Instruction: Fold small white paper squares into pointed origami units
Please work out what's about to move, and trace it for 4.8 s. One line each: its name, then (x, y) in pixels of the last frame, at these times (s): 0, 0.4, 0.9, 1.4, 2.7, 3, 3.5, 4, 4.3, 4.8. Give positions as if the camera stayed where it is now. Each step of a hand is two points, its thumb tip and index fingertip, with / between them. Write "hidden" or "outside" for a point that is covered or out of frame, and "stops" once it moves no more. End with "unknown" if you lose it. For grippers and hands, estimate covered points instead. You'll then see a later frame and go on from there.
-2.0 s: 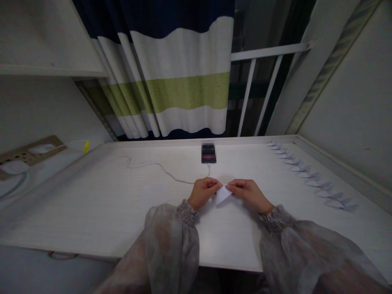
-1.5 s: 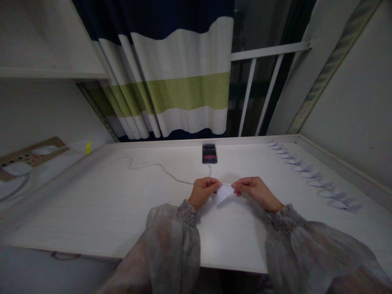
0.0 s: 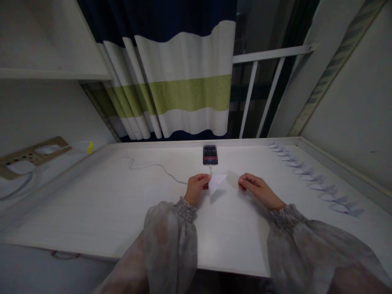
small white folded paper: (216, 182) (223, 189) (223, 188) (223, 184) (224, 185) (224, 185) (226, 189) (229, 185) (232, 187) (231, 192)
left hand: (212, 177)/(211, 179) (222, 182)/(219, 182) (223, 184)/(215, 182) (226, 186)/(223, 187) (225, 185)/(224, 185) (225, 185)/(225, 184) (226, 188)/(223, 185) (231, 196)/(223, 177) (221, 180)/(218, 176) (224, 184)/(227, 185)
right hand: (237, 181)/(240, 187) (226, 184)/(228, 190) (224, 187)/(225, 191) (224, 191)/(223, 191) (225, 190)/(224, 188) (224, 189)/(224, 189) (226, 187)/(224, 186) (231, 189)/(226, 180) (231, 188)/(225, 182) (232, 193)/(223, 184)

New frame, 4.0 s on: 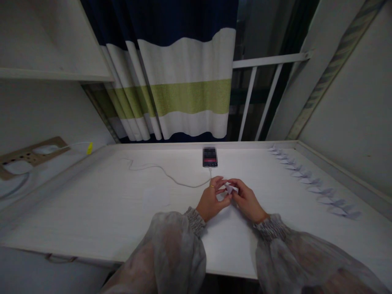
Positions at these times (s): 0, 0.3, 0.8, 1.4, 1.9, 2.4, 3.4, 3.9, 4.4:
small white folded paper: (230, 188) (233, 190) (232, 194) (233, 197) (233, 196) (232, 195) (225, 195) (226, 196) (224, 194)
left hand: (232, 199)/(224, 179) (222, 183)/(219, 179) (226, 186)/(228, 188) (227, 188)/(228, 187) (227, 188)/(228, 189) (226, 188)/(226, 189) (224, 186)/(224, 187) (226, 188)/(225, 188) (222, 185)/(221, 187)
right hand: (231, 191)/(227, 182) (232, 190)/(226, 185) (233, 195)/(224, 186) (226, 191)/(224, 183) (226, 192)/(224, 185) (229, 191)/(226, 188) (227, 187)/(226, 187) (227, 188)/(227, 189) (232, 186)/(233, 188)

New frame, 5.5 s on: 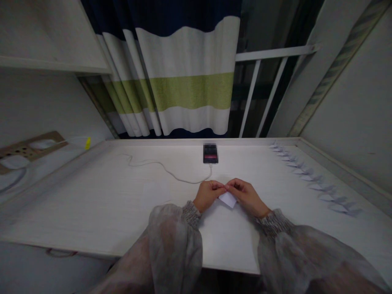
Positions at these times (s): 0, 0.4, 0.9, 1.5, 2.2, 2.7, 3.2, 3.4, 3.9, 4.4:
small white folded paper: (228, 198) (232, 195) (237, 193) (224, 185) (220, 185) (227, 182) (227, 180) (227, 182) (224, 188) (224, 188)
left hand: (229, 190)/(227, 191) (232, 197)/(227, 192) (228, 189)/(224, 185) (227, 186)/(217, 176) (222, 183)/(215, 179) (225, 184)/(225, 181) (227, 188)/(225, 181) (228, 190)/(225, 181) (225, 197)/(224, 194) (224, 196)/(225, 197)
right hand: (226, 186)/(227, 189) (230, 185)/(231, 189) (234, 182)/(235, 186) (224, 189)/(227, 192) (230, 184)/(233, 189) (231, 186)/(230, 183) (233, 184)/(231, 183) (232, 185)/(230, 183) (231, 195)/(231, 194) (231, 195)/(230, 197)

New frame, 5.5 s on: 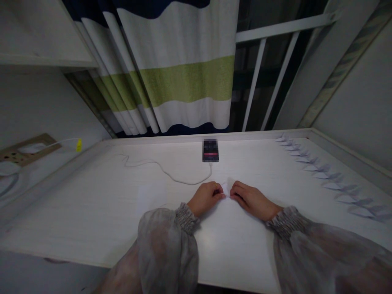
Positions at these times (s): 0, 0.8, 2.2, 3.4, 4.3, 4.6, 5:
left hand: (225, 196)/(223, 196) (223, 194)/(223, 196) (223, 193)/(220, 194) (219, 194)/(218, 185) (220, 195)/(220, 186) (221, 195)/(220, 192) (219, 194)/(221, 193)
right hand: (232, 195)/(231, 199) (238, 195)/(235, 200) (231, 194)/(233, 198) (232, 195)/(232, 195) (231, 201)/(233, 207) (235, 202)/(238, 209) (236, 202)/(240, 210)

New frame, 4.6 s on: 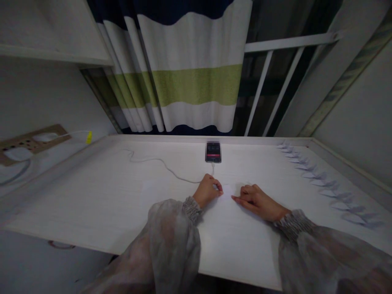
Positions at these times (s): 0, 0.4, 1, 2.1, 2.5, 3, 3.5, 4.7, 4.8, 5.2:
left hand: (222, 194)/(222, 191) (220, 193)/(222, 192) (225, 193)/(228, 192) (225, 202)/(234, 198) (225, 201)/(232, 200) (226, 201)/(231, 202) (230, 202)/(230, 199) (229, 202)/(232, 198) stops
right hand: (236, 201)/(238, 208) (237, 201)/(240, 210) (233, 211)/(223, 204) (235, 205)/(233, 206) (233, 197)/(235, 203) (232, 194)/(232, 198) stops

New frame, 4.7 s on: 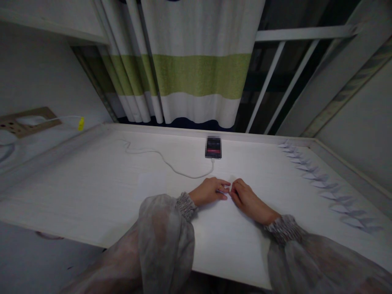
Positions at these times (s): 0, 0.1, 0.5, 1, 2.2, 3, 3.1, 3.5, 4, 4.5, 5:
left hand: (227, 200)/(230, 195) (227, 199)/(230, 195) (226, 198)/(230, 195) (226, 199)/(229, 195) (222, 202)/(231, 197) (223, 196)/(230, 198) (223, 197)/(230, 199) (228, 202)/(231, 198) (226, 201)/(228, 199) (229, 200)/(229, 195) (230, 200)/(225, 184)
right hand: (231, 191)/(232, 196) (231, 191)/(232, 196) (230, 191)/(230, 194) (236, 192)/(235, 194) (229, 194)/(230, 193) (228, 193)/(230, 192) (229, 193)/(230, 192) (228, 194)/(229, 193) (236, 195)/(234, 191) (231, 193)/(233, 188) (230, 194)/(231, 189)

